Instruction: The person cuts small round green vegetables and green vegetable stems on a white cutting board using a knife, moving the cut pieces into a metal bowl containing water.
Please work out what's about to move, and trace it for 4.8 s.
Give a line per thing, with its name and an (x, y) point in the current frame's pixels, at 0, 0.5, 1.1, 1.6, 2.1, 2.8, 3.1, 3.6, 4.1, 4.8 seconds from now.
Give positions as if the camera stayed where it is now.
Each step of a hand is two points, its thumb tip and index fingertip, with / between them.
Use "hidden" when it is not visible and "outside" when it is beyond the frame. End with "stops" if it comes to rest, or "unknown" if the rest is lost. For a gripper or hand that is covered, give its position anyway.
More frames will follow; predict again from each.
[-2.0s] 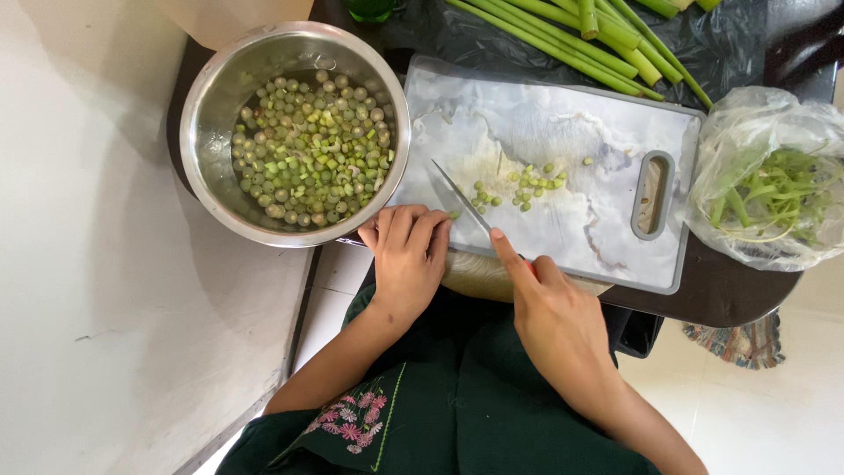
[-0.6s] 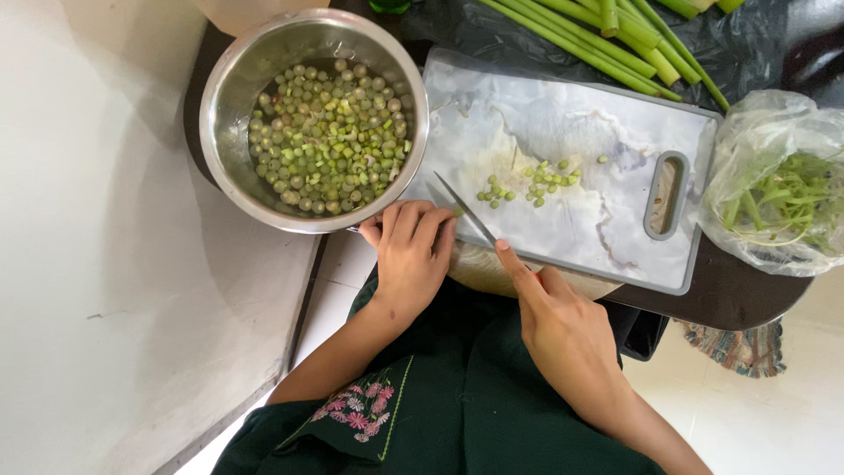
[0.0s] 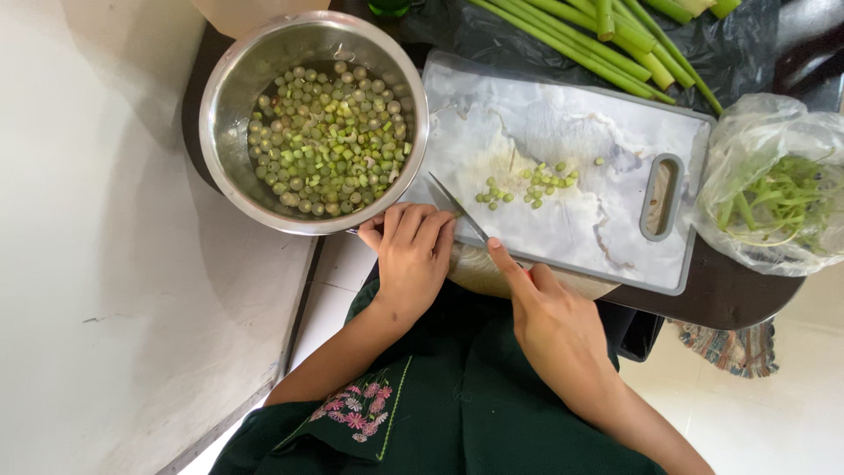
knife with red and black handle: (485, 237) (488, 243) (489, 245) (486, 243) (484, 238) (485, 237) (476, 237) (483, 242) (570, 237) (516, 216)
chopped green stem pieces: (534, 185) (534, 185) (534, 185) (534, 185) (534, 185) (534, 185) (534, 185) (534, 185) (545, 189) (464, 169)
left hand: (451, 223)/(449, 215) (448, 229)/(451, 219) (447, 227)/(449, 222) (448, 228)/(448, 221) (447, 231)/(441, 218) (445, 227)/(441, 224) (448, 225)/(445, 225) (453, 226)/(448, 224) (507, 223)/(512, 204) (478, 309)/(434, 276)
right hand: (518, 288)/(497, 236) (519, 295)/(499, 243) (520, 303)/(502, 246) (518, 297)/(499, 242) (514, 290)/(493, 236) (514, 290)/(493, 238) (507, 289)/(485, 237) (512, 294)/(493, 243) (587, 283)/(614, 229) (542, 253)/(560, 236)

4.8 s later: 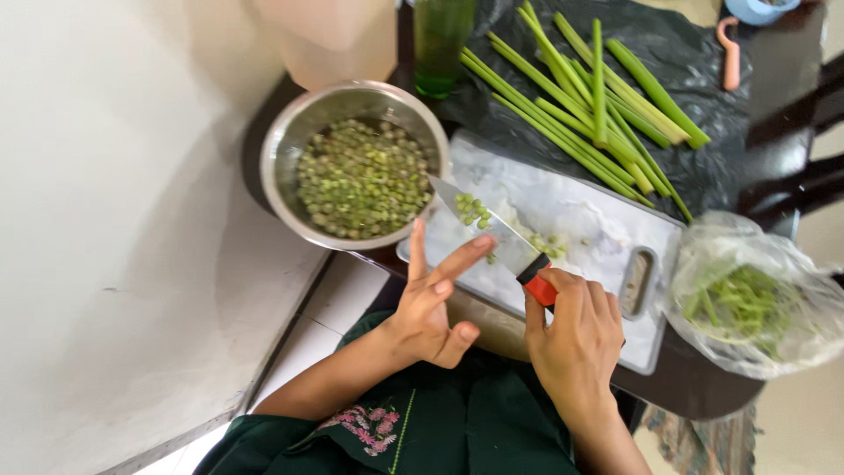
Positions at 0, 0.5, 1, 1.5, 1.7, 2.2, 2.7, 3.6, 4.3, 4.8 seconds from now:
knife with red and black handle: (514, 253) (448, 234) (456, 239) (465, 243) (493, 258) (611, 286) (554, 280) (533, 273) (457, 216) (607, 286)
chopped green stem pieces: (475, 211) (528, 247) (528, 247) (528, 247) (528, 247) (528, 247) (521, 234) (507, 232) (370, 181) hidden
left hand: (473, 320)/(443, 275) (393, 267)/(360, 184) (364, 238)/(325, 169) (385, 232)/(363, 186) (396, 232)/(383, 191) (472, 256)/(477, 226) (502, 258)/(506, 219) (492, 233)/(508, 211) (374, 206)/(374, 191) (397, 209)/(404, 176)
right hand: (533, 289)/(550, 274) (476, 275)/(484, 254) (476, 275)/(487, 248) (482, 280)/(494, 248) (501, 293)/(513, 264) (618, 320)/(633, 289) (565, 311)/(574, 278) (550, 302)/(549, 267) (479, 256)/(453, 223) (607, 315)/(612, 282)

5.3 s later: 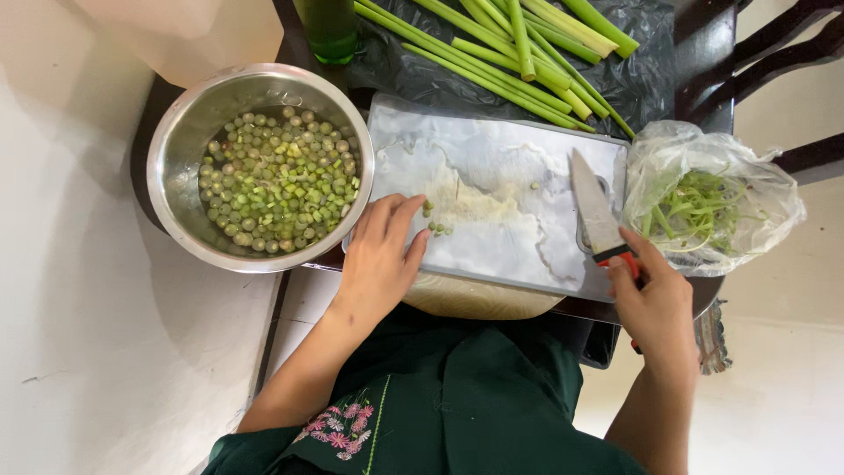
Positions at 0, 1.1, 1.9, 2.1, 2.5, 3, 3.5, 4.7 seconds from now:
knife with red and black handle: (604, 237) (483, 261) (482, 266) (486, 266) (472, 241) (382, 217) (515, 240) (517, 243)
left hand: (424, 233)/(420, 198) (438, 238)/(437, 210) (438, 237)/(437, 214) (440, 228)/(440, 207) (406, 198)/(402, 180) (282, 221)/(277, 205) (332, 247)/(327, 232) (409, 224)/(440, 183)
right hand: (616, 261)/(625, 229) (509, 292)/(500, 250) (507, 295)/(500, 255) (510, 293)/(502, 256) (502, 274)/(491, 229) (427, 252)/(390, 226) (547, 272)/(527, 252) (552, 269)/(522, 246)

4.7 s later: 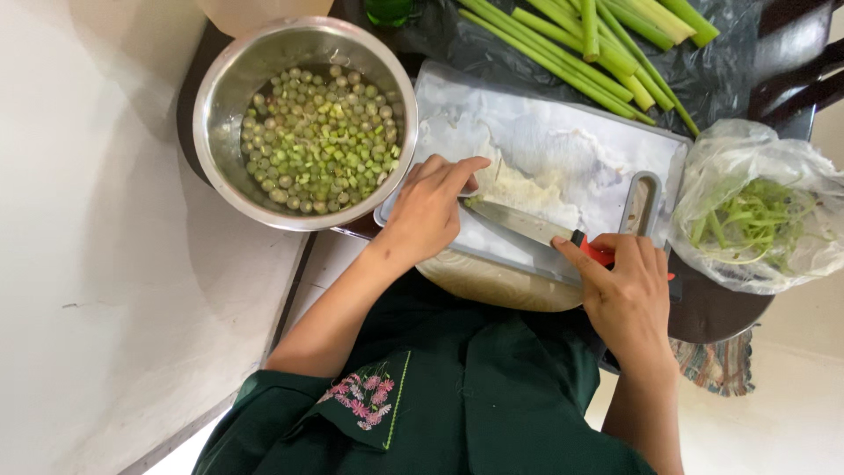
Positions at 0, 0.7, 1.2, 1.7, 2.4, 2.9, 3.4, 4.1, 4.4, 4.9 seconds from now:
knife with red and black handle: (554, 235) (547, 235) (546, 222) (486, 205) (532, 205) (652, 217) (666, 221) (661, 217) (667, 218) (669, 224)
thick tapered green stalk: (589, 24) (589, 24) (589, 24) (589, 24) (589, 24) (589, 24) (589, 24) (589, 24) outside outside
left hand: (443, 203)/(482, 163) (449, 212)/(489, 167) (364, 208)/(382, 158) (326, 195)/(295, 149) (352, 211)/(319, 179) (588, 150)/(602, 135) (618, 73)/(623, 66) (617, 69)/(618, 62) (651, 60)/(665, 55) (716, 16)/(749, 18)
right hand: (587, 267)/(559, 239) (584, 268)/(555, 239) (578, 252)/(555, 230) (518, 230)/(506, 195) (540, 238)/(555, 193) (626, 246)/(635, 232) (643, 250)/(647, 233) (641, 248)/(647, 228) (646, 250)/(652, 230) (648, 252)/(657, 232)

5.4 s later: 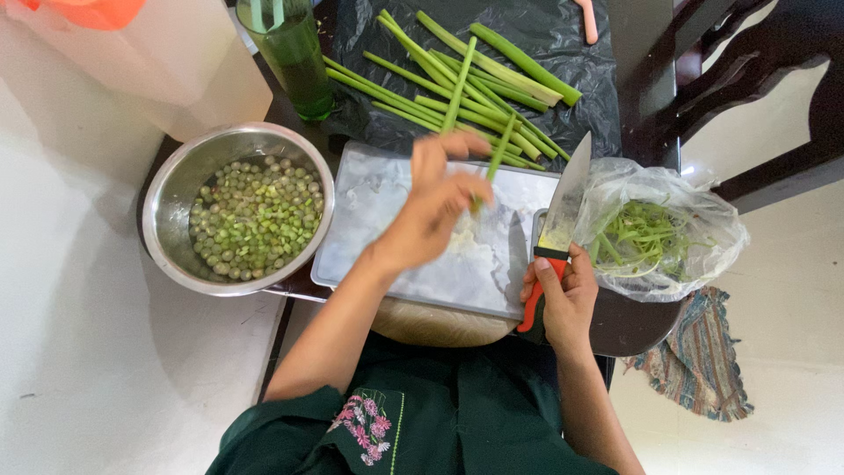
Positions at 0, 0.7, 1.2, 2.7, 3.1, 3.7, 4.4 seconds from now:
knife with red and black handle: (555, 235) (546, 232) (545, 232) (427, 293) (436, 289) (624, 154) hidden
long thin green stalk: (494, 161) (462, 173) (476, 169) (418, 169) (405, 163) (536, 201) (452, 155)
thick tapered green stalk: (459, 87) (437, 108) stops
left hand: (476, 197)/(489, 202) (446, 256)/(426, 239) (442, 250)/(439, 243) (430, 239)/(428, 229) (432, 238)/(426, 231) (437, 281)/(445, 263) (374, 244)/(384, 217)
right hand: (542, 261)/(546, 245) (534, 260)/(539, 245) (532, 259)/(538, 239) (438, 316)/(441, 275) (444, 312)/(449, 271) (620, 191)/(639, 165) outside/(824, 202)

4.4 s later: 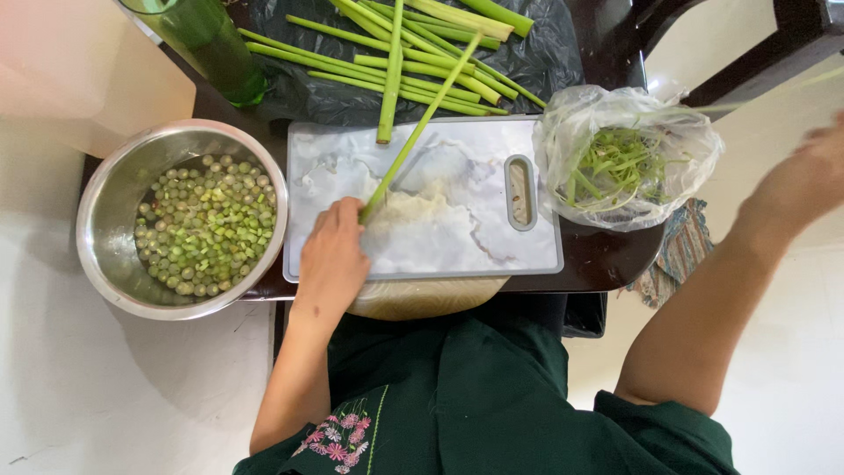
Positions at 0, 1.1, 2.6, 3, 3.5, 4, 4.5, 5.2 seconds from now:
long thin green stalk: (421, 127) (404, 139) (440, 107) (430, 108) (456, 135) (418, 131) (403, 142) (419, 137)
left hand: (354, 238)/(358, 209) (428, 222)/(436, 202) (358, 227)/(360, 202) (389, 223)/(392, 197) (428, 232)/(439, 215) (425, 227)/(433, 205) (416, 221)/(425, 194) (431, 230)/(441, 205)
right hand: outside/(822, 114) (458, 299)/(454, 251) (825, 156)/(791, 170) (738, 146)/(733, 132) (583, 212)/(594, 174) (602, 201)/(622, 162) (457, 308)/(456, 251) (453, 297)/(446, 256)

